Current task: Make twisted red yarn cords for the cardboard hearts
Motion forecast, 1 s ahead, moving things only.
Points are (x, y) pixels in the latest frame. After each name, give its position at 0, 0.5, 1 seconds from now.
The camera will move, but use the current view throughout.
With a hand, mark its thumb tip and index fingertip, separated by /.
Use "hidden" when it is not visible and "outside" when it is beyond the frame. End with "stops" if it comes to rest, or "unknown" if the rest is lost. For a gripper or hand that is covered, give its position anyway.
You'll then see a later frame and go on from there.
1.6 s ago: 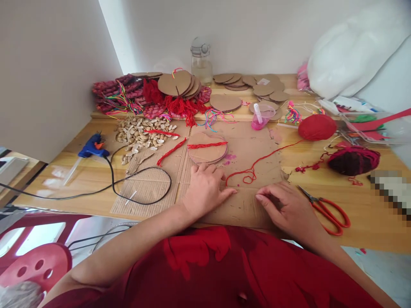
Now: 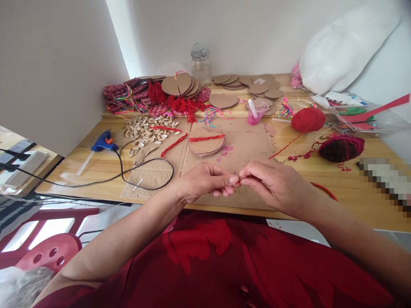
red yarn strand from the ball: (238, 181) (243, 186) (252, 192)
left hand: (242, 180)/(239, 187) (250, 188)/(244, 195) (259, 193)/(252, 201)
right hand: (246, 179)/(243, 182) (255, 186)/(249, 190) (270, 195)/(260, 201)

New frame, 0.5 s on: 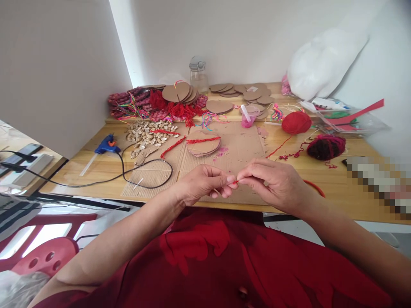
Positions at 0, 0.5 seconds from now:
right hand: (244, 178)/(239, 182) (255, 183)/(247, 189)

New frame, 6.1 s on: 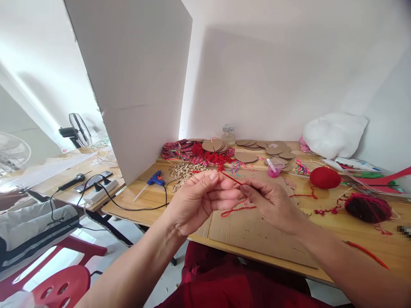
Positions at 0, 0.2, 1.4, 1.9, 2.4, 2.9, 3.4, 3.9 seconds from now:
red yarn strand from the ball: (236, 181) (240, 198) (252, 197) (250, 202) (248, 206) (255, 207) (262, 215) (254, 208)
left hand: (220, 175)/(223, 181) (221, 164)/(227, 169) (232, 167)/(236, 170) (234, 166)/(238, 168) (234, 169)/(235, 171) (251, 193)/(250, 194) (258, 206)/(255, 209) (248, 192)/(249, 194)
right hand: (240, 188)/(234, 192) (240, 199)/(235, 204) (255, 202)/(251, 209) (251, 209)/(256, 223) (253, 213)/(264, 230) (262, 206)/(262, 216) (259, 192)/(257, 202) (252, 198)/(249, 206)

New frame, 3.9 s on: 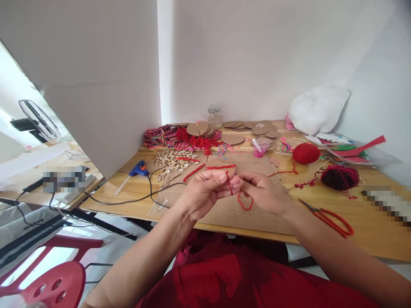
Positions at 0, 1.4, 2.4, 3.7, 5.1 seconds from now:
red yarn strand from the ball: (236, 190) (232, 183) (231, 188) (233, 181) (255, 179)
left hand: (228, 175)/(230, 177) (231, 183)/(231, 183) (229, 172)/(231, 177) (231, 174)/(235, 174) (252, 191)/(250, 190)
right hand: (235, 181)/(232, 188) (239, 189)/(238, 198) (230, 191)/(230, 201) (238, 186)/(235, 192) (262, 170)/(264, 176)

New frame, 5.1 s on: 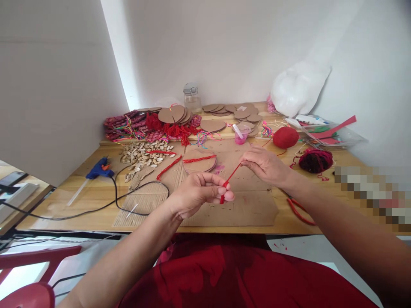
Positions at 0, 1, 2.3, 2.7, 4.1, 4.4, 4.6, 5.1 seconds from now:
red-handled scissors: (298, 209) hidden (264, 202) (262, 202) hidden hidden hidden hidden
red yarn strand from the ball: (234, 172) (245, 174) (250, 178) (253, 171) stops
short twisted red yarn cord: hidden hidden (230, 194) (227, 198) (118, 172) (138, 167) stops
left hand: (229, 190)/(227, 188) (229, 180)/(228, 180) (237, 187)/(235, 184) (235, 189)/(237, 185) (128, 152)/(127, 149) (145, 151)/(141, 150) (138, 148)/(134, 146) (144, 153)/(145, 153)

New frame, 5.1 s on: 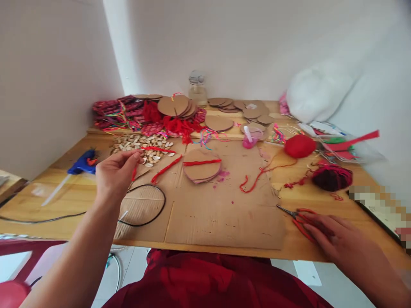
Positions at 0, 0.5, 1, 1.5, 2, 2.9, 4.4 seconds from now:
red yarn strand from the ball: (258, 177) (249, 184) (237, 180) (239, 192) (241, 192) (247, 197) (248, 201)
left hand: (139, 154)/(140, 152) (186, 189)/(189, 190) (212, 193)/(216, 189) (245, 198)/(253, 194) (251, 199)/(249, 197) (270, 214)/(261, 217) (267, 212)/(258, 214)

